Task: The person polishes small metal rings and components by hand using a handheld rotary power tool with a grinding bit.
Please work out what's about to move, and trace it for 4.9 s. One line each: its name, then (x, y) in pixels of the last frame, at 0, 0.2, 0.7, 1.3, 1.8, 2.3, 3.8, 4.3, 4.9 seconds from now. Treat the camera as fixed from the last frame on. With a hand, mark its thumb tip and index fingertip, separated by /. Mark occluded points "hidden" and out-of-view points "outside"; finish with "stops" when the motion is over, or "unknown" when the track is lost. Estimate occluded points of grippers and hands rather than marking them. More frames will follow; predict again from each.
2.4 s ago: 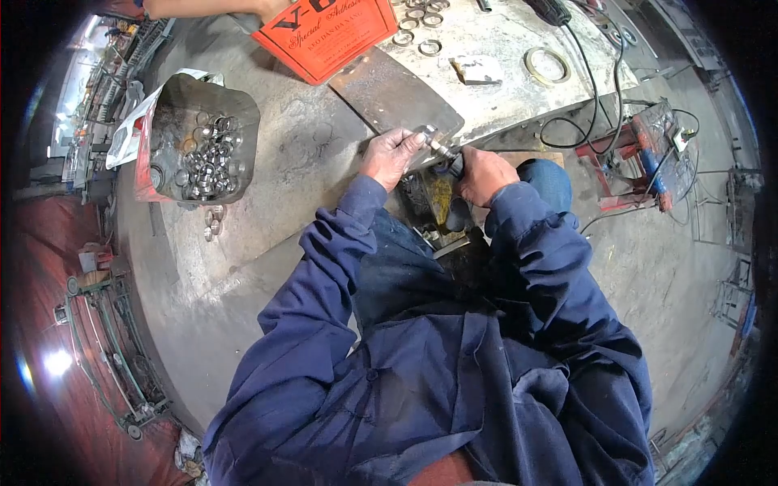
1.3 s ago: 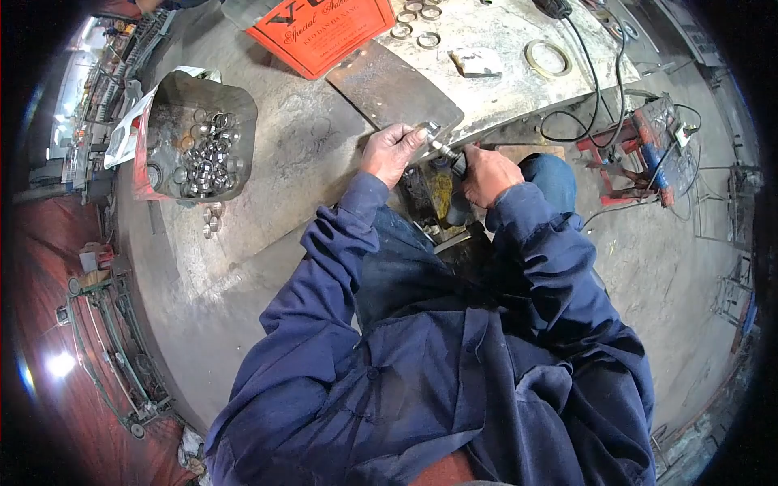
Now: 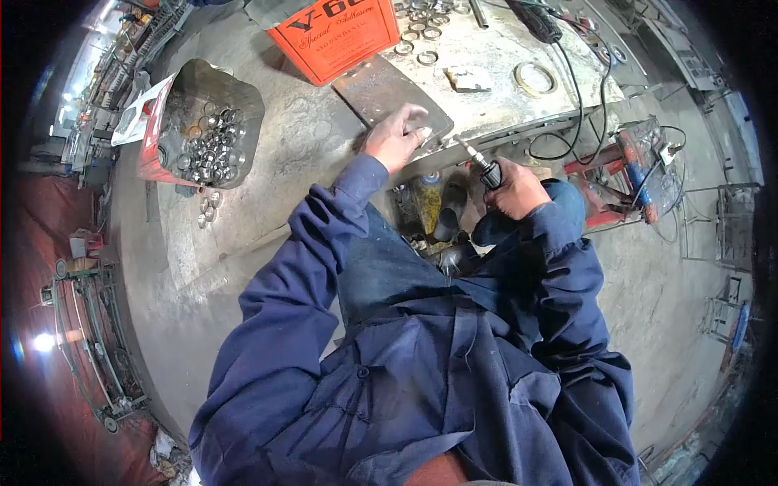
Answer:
handheld rotary grinder: (491, 175) (497, 172) (493, 172) (480, 174) (476, 173) (455, 162) stops
left hand: (426, 127)/(424, 124) (418, 127)/(421, 127) (420, 124)/(410, 140) (421, 140)/(407, 145) (420, 128)/(411, 138) (424, 131)/(419, 139) (421, 139)/(420, 149) stops
right hand: (488, 196)/(495, 177) (493, 193)/(499, 174) (490, 193)/(497, 174) (479, 196)/(485, 177) (476, 195)/(482, 177) (459, 178)/(464, 165) (454, 183)/(459, 171) (458, 177)/(463, 164) (456, 185)/(460, 169)

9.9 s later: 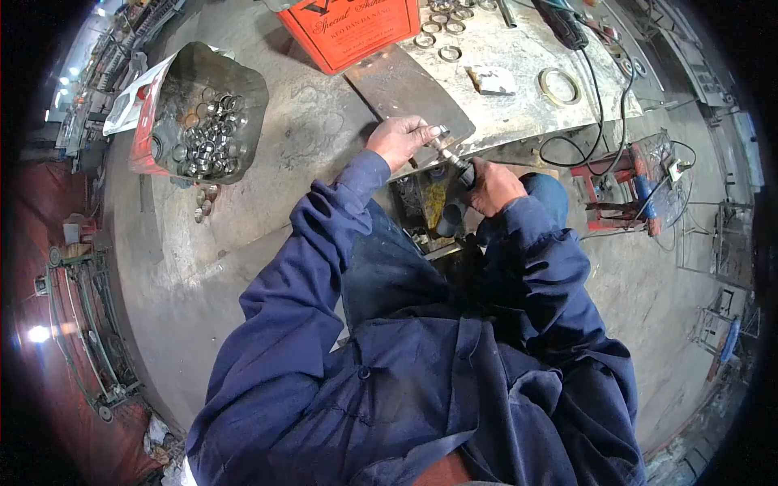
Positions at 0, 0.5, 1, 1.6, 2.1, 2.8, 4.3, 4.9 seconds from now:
handheld rotary grinder: (468, 174) (466, 170) (471, 166) (470, 167) (470, 168) (486, 170) (509, 194) (501, 217)
small shiny metal ring: (440, 131) (436, 133) (436, 132) (440, 132) (439, 132) (442, 131) (427, 139) (396, 174)
left hand: (438, 132)/(427, 144) (433, 136)/(426, 145) (433, 135)/(428, 148) (437, 133)/(427, 144) (434, 132)/(425, 145) (446, 127)/(429, 137) (428, 140)/(422, 147) (411, 171)/(377, 178)
right hand: (469, 193)/(474, 177) (469, 190)/(474, 175) (474, 188)/(477, 176) (472, 187)/(476, 173) (470, 184)/(475, 173) (481, 191)/(485, 176) (506, 218)/(513, 193) (501, 238)/(508, 206)

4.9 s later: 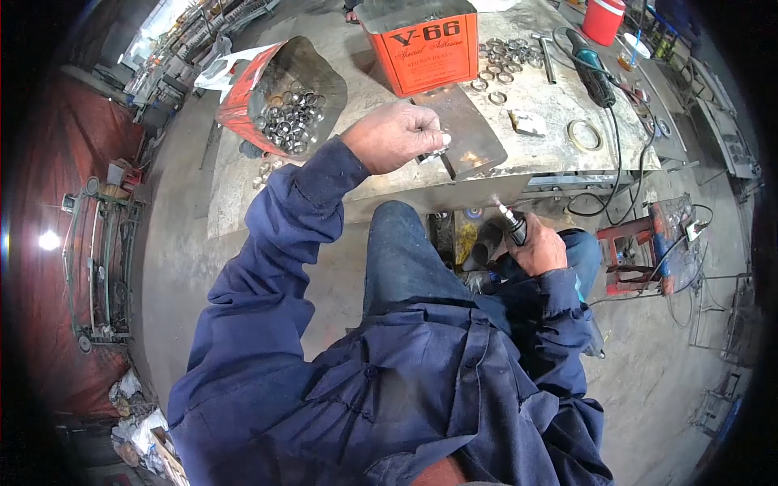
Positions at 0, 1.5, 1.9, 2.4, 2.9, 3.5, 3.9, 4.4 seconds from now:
handheld rotary grinder: (518, 230) (528, 231) (531, 225) (523, 205) (508, 196) (499, 188) stops
small shiny metal ring: (438, 146) (425, 148) (466, 154) (483, 160) stops
left hand: (448, 143)/(424, 149) (435, 139)/(425, 151) (472, 147)/(469, 152) (488, 157)/(478, 165) (482, 150)/(476, 159) (479, 155)/(475, 165) stops
right hand: (516, 248)/(525, 221) (523, 245)/(536, 224) (527, 240)/(539, 220) (521, 223)/(531, 209) (508, 212)/(515, 201) (500, 206)/(507, 196) stops

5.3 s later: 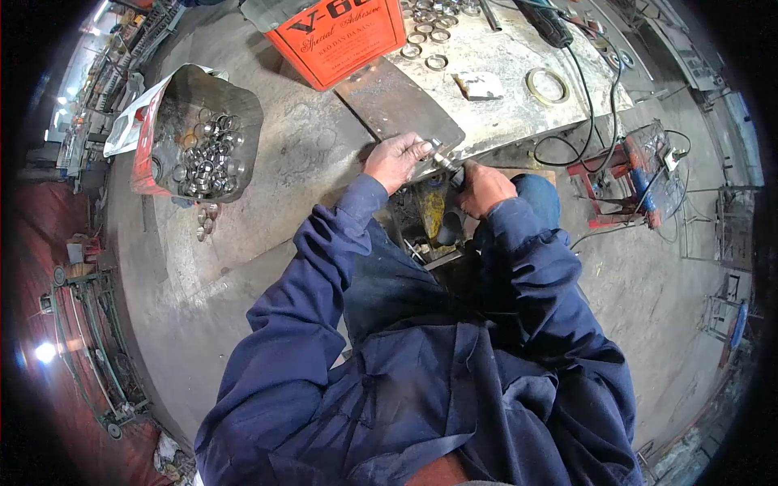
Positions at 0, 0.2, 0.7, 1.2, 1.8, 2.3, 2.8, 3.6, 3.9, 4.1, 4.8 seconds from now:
handheld rotary grinder: (458, 175) (461, 171) (463, 171) (457, 177) (463, 174) (461, 174) (458, 178) (521, 196) (520, 208) (520, 207) (464, 181)
left hand: (430, 145)/(427, 158) (430, 146)/(426, 158) (429, 148)/(425, 159) (428, 149)/(424, 160) (431, 146)/(425, 156) (429, 146)/(423, 157) (429, 146)/(427, 157) (443, 134)/(426, 141) (449, 145)/(430, 148) (445, 145)/(431, 149) (434, 144)/(426, 153)
right hand: (465, 196)/(469, 181) (465, 192)/(470, 179) (465, 189)/(469, 176) (460, 197)/(465, 182) (464, 197)/(470, 182) (466, 193)/(470, 178) (461, 198)/(468, 183) (515, 216)/(529, 196) (518, 228)/(531, 207) (517, 227)/(529, 205) (473, 197)/(478, 184)

